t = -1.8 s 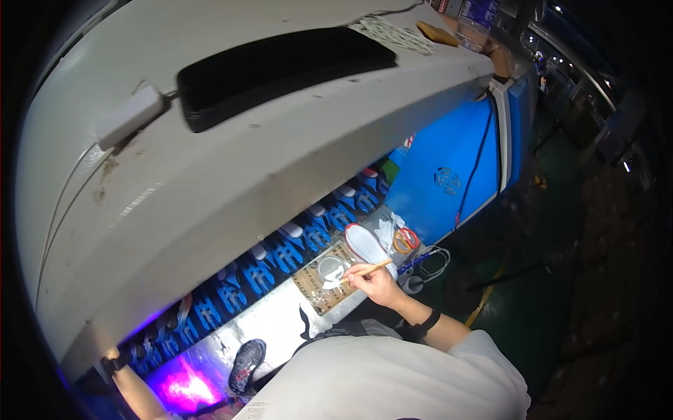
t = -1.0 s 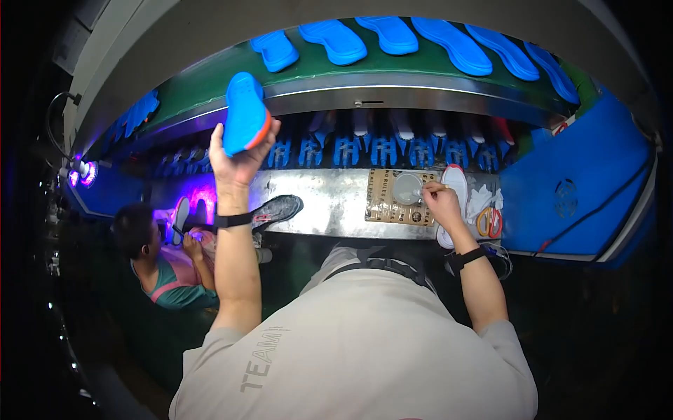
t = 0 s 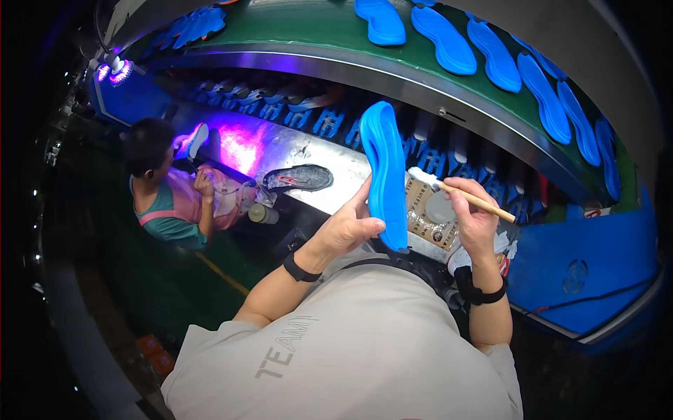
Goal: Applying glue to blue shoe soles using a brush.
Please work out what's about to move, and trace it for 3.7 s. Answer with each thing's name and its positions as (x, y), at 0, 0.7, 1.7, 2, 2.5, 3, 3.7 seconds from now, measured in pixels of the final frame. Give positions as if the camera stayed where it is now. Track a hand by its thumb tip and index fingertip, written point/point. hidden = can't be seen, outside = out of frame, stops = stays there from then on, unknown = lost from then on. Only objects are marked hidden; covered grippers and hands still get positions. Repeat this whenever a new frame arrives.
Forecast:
wooden-handled glue brush: (463, 195) (472, 207) (458, 237) (460, 244) (473, 233) (473, 227) (467, 206)
blue shoe sole: (386, 175) (403, 189) (387, 173) (382, 170) (370, 165) (357, 131) hidden
left hand: (383, 223)/(388, 174) (397, 240)/(407, 188) (387, 246)/(388, 169) (384, 244)/(382, 164) (352, 210)/(384, 173) (302, 149)/(362, 142) (206, 35)/(217, 41)
right hand: (452, 192)/(448, 183) (458, 202)/(455, 194) (446, 233)/(439, 227) (445, 241)/(439, 234) (469, 232)/(459, 225) (473, 223)/(465, 220) (463, 200)/(457, 199)

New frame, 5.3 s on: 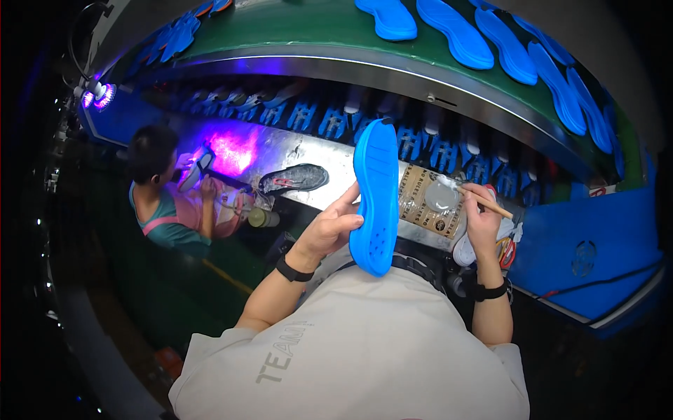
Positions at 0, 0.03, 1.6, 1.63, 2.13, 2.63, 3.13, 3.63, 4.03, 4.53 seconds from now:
wooden-handled glue brush: (476, 197) (476, 196) (456, 225) (455, 226) (471, 218) (484, 210) (491, 214) (473, 207) (466, 199) (467, 199)
blue shoe sole: (375, 197) (377, 197) (377, 197) (376, 197) (366, 176) (326, 16) stops
blue shoe sole: hidden hidden hidden hidden hidden hidden hidden hidden (262, 63) (272, 76)
left hand: (360, 222)/(373, 178) (361, 222)/(374, 178) (355, 218)/(376, 174) (354, 217)/(375, 173) (347, 191)/(364, 155) (286, 22)/(287, 21) (210, 52)/(206, 51) (228, 46)/(223, 47) (246, 51)/(242, 55) (244, 91)/(289, 79)
right hand: (466, 196)/(464, 189) (467, 195)/(464, 187) (442, 225)/(434, 220) (441, 226)/(434, 221) (467, 218)/(457, 210) (480, 206)/(473, 201) (465, 196)/(461, 193) (457, 199)/(455, 196) (457, 199)/(457, 200) (461, 201)/(461, 199)

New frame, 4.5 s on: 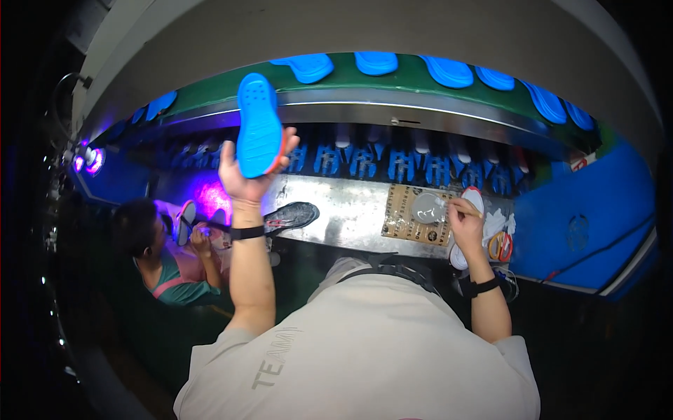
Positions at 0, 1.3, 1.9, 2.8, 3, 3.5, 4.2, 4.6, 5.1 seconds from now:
wooden-handled glue brush: (457, 206) (435, 222) (433, 243) (440, 223) (446, 220) (442, 209) (442, 207) (440, 207) (446, 209)
blue shoe sole: (259, 125) (360, 207) (346, 197) (328, 198) (299, 158) (299, 123) (301, 70) stops
blue shoe sole: hidden hidden hidden hidden hidden hidden (186, 121) (302, 244) (339, 233)
left hand: (235, 142)/(274, 125) (350, 240)/(366, 203) (346, 245)/(351, 191) (301, 215)/(341, 195) (260, 173)/(314, 157) (175, 84)/(186, 82) (163, 146)/(158, 148) (262, 190)/(273, 180) (325, 248)/(342, 219)
right hand: (452, 208)/(452, 207) (420, 224)/(415, 217) (419, 244)/(412, 241) (432, 222)/(426, 219) (437, 218)/(433, 216) (433, 207)/(430, 206) (433, 207)/(434, 205) stops

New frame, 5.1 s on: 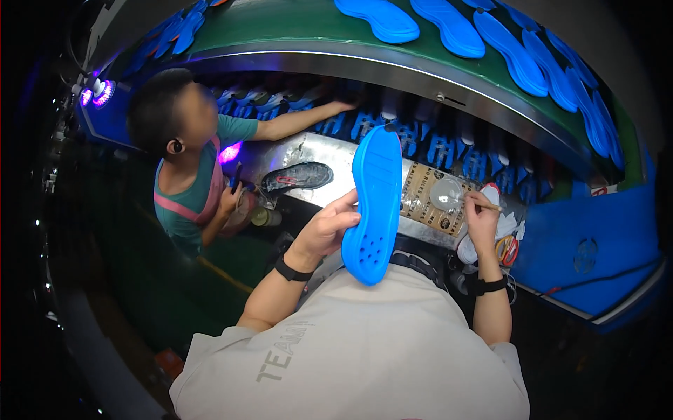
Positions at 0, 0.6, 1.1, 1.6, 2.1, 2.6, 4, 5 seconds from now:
wooden-handled glue brush: (476, 203) (466, 207) (473, 192) (471, 222) (472, 230) (488, 214) (463, 192) (438, 169)
blue shoe sole: (374, 205) (392, 202) (394, 206) (389, 199) (380, 184) (330, 21) (311, 14) (311, 14)
blue shoe sole: hidden hidden hidden hidden hidden hidden (262, 94) (364, 184)
left hand: (358, 218)/(377, 190) (380, 216)/(396, 182) (381, 221)/(398, 184) (379, 213)/(393, 176) (372, 203)/(383, 163) (312, 17)/(334, 6) (200, 96)/(195, 83) (350, 193)/(369, 166)
right hand: (467, 199)/(466, 195) (451, 204)/(448, 198) (461, 188)/(457, 179) (457, 221)/(451, 216) (459, 230)/(453, 225) (485, 211)/(479, 205) (456, 192)/(457, 194) (427, 168)/(422, 161)

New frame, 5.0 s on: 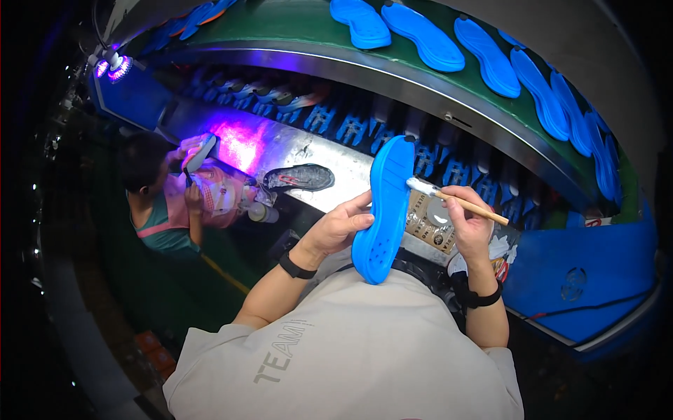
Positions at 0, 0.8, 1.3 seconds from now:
wooden-handled glue brush: (459, 202) (461, 205) (453, 231)
right hand: (448, 200)/(444, 192) (448, 204)/(445, 196) (439, 230)/(433, 225)

